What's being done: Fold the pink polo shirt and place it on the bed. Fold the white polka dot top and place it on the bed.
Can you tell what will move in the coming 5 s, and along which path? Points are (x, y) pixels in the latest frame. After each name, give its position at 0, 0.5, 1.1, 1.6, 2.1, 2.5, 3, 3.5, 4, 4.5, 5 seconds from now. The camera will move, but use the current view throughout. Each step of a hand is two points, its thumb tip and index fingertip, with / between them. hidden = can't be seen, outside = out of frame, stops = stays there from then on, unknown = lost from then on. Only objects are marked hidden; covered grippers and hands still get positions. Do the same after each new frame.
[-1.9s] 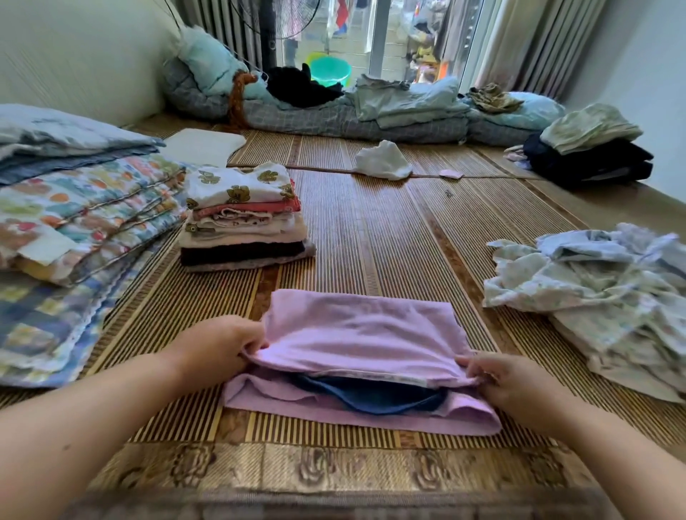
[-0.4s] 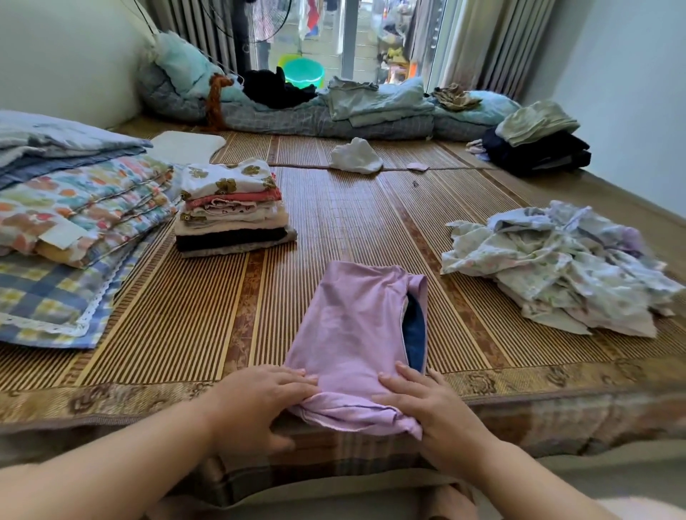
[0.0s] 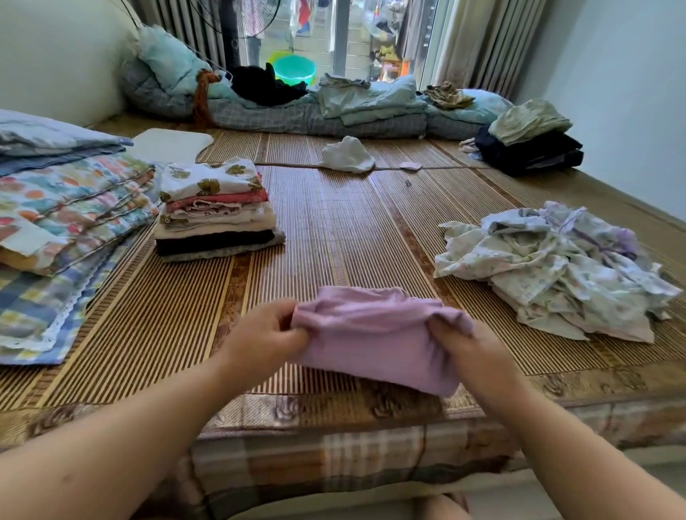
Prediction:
pink polo shirt: (377, 338) (379, 331) (375, 329) (375, 322) (223, 165) (213, 174) (197, 163) stops
white polka dot top: (518, 222) (518, 222) (518, 222) (518, 222) (518, 222) (518, 222) (518, 222) (518, 222) (507, 227) (489, 184) (324, 217)
left hand: (316, 332)/(313, 340) (336, 290)/(325, 293) (350, 312)/(331, 282) (334, 325)/(351, 288) (185, 174)/(181, 126) (178, 177)/(178, 159) (276, 182)/(270, 143) (490, 285)/(494, 246) (520, 244)/(509, 231) (507, 99)/(543, 102) outside
right hand: (425, 320)/(408, 323) (415, 299)/(441, 284) (388, 311)/(429, 299) (400, 338)/(392, 300) (255, 176)/(264, 127) (234, 170)/(238, 159) (272, 167)/(280, 134) (502, 289)/(524, 259) (532, 281)/(538, 259) (512, 206)/(544, 186) (352, 188)/(351, 181)

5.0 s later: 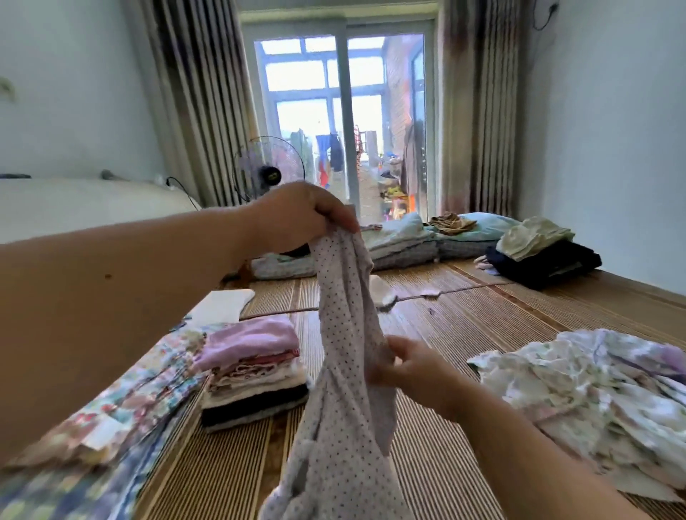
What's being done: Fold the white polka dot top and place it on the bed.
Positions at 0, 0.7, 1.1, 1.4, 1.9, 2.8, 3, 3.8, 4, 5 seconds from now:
white polka dot top: (345, 386) (333, 411) (345, 423) (333, 453) (351, 407) (316, 442) (335, 439) (369, 492) (366, 493) (374, 498)
left hand: (327, 223)/(360, 224) (191, 365)/(213, 371) (336, 353)/(334, 352) (313, 266)/(341, 316) (289, 329)/(272, 338) (171, 348)/(178, 345) (180, 363)/(211, 353) (294, 411)/(282, 422) (284, 439)/(264, 444) (314, 418)/(306, 421)
right hand: (361, 375)/(360, 366) (345, 299)/(334, 296) (319, 303)/(322, 292) (296, 360)/(322, 335) (374, 282)/(390, 296) (436, 324)/(426, 321) (425, 307)/(416, 314) (390, 392)/(393, 389) (413, 416)/(428, 416) (383, 407)/(391, 414)

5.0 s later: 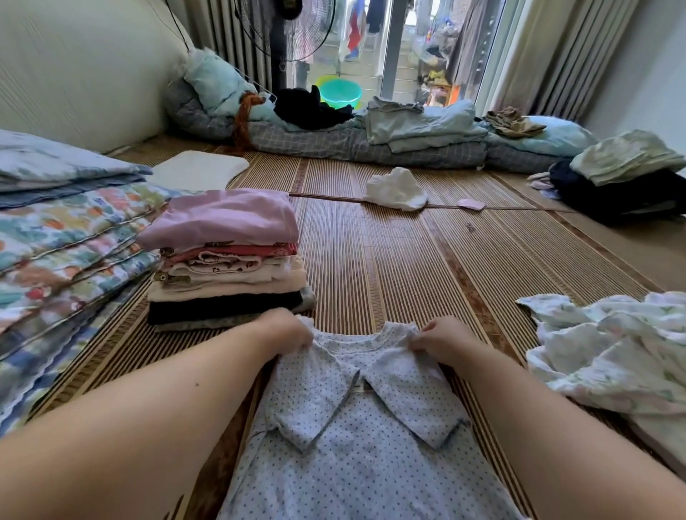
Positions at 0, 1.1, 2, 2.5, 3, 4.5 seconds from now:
white polka dot top: (364, 429) (377, 431) (390, 471) outside (421, 517) (397, 472)
left hand: (310, 339)/(298, 341) outside/(314, 485) outside outside outside outside/(370, 440)
right hand: (405, 343)/(413, 353) (442, 503)/outside outside outside outside (419, 501)/(434, 465)

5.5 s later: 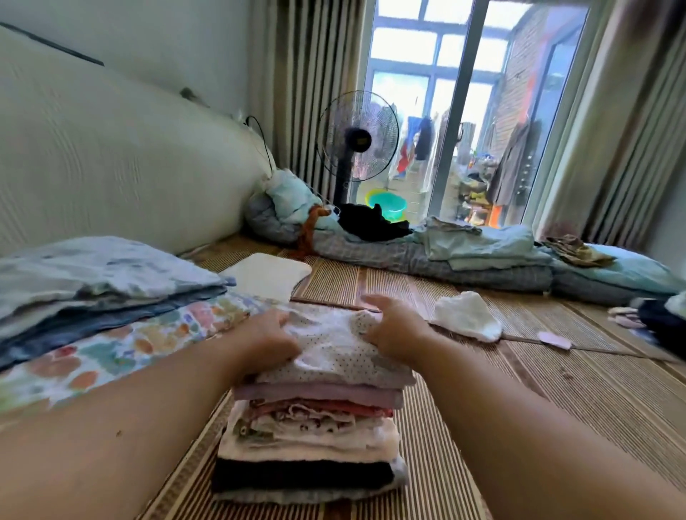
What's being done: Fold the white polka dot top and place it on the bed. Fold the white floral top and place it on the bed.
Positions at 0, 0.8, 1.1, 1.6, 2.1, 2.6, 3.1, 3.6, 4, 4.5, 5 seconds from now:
white polka dot top: (330, 345) (316, 338) stops
left hand: (296, 346)/(300, 312) outside/(608, 461) outside outside outside outside unknown
right hand: (366, 327)/(358, 292) outside/(639, 474) outside outside outside unknown

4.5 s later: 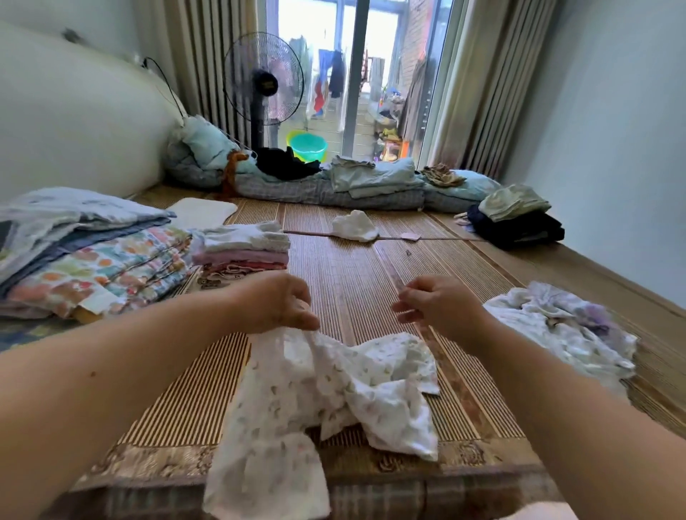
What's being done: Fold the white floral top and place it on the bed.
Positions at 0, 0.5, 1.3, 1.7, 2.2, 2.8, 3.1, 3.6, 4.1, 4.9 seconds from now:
white floral top: (327, 397) (332, 373) (383, 323) (353, 353) (335, 365) (355, 374) (360, 368) (370, 373) (371, 367) (322, 369)
left hand: (322, 328)/(310, 315) (299, 289)/(310, 285) (282, 177)/(296, 197) (305, 248)/(302, 254) (299, 300)/(292, 310) (356, 334)/(354, 315) (388, 336)/(379, 309) (376, 314)/(372, 306) (373, 317)/(369, 302) (180, 362)/(157, 363)
right hand: (398, 292)/(396, 300) (402, 301)/(403, 318) (507, 158)/(481, 187) (433, 232)/(432, 254) (378, 296)/(382, 309) (394, 316)/(396, 321) (420, 294)/(427, 296) (476, 322)/(482, 331) (466, 280)/(467, 285) (302, 347)/(314, 332)

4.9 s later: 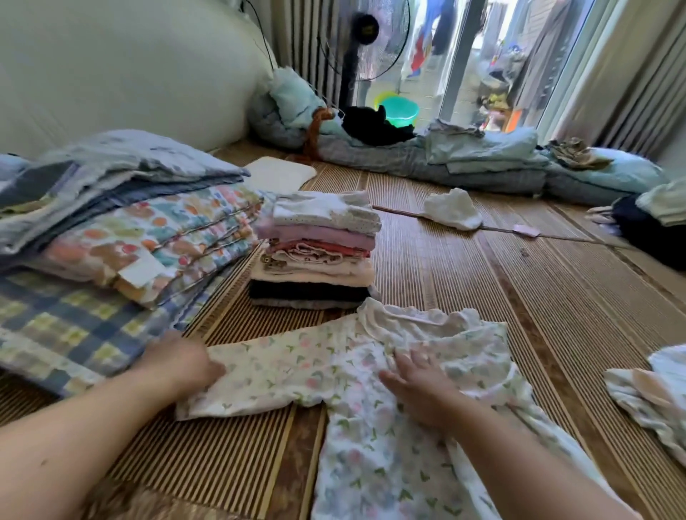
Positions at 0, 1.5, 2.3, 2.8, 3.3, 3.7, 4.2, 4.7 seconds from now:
white floral top: (402, 407) (440, 396) (451, 475) (458, 482) (479, 517) outside (503, 481) (512, 496)
left hand: (227, 361)/(202, 355) (382, 291)/(384, 290) (339, 472)/(376, 458) outside outside outside (479, 407)/(439, 365) (477, 470)/(486, 408)
right hand: (378, 372)/(394, 348) (513, 313)/(507, 311) (551, 451)/(536, 434) (487, 460)/(478, 408) outside outside (543, 422)/(591, 423) (527, 494)/(580, 436)

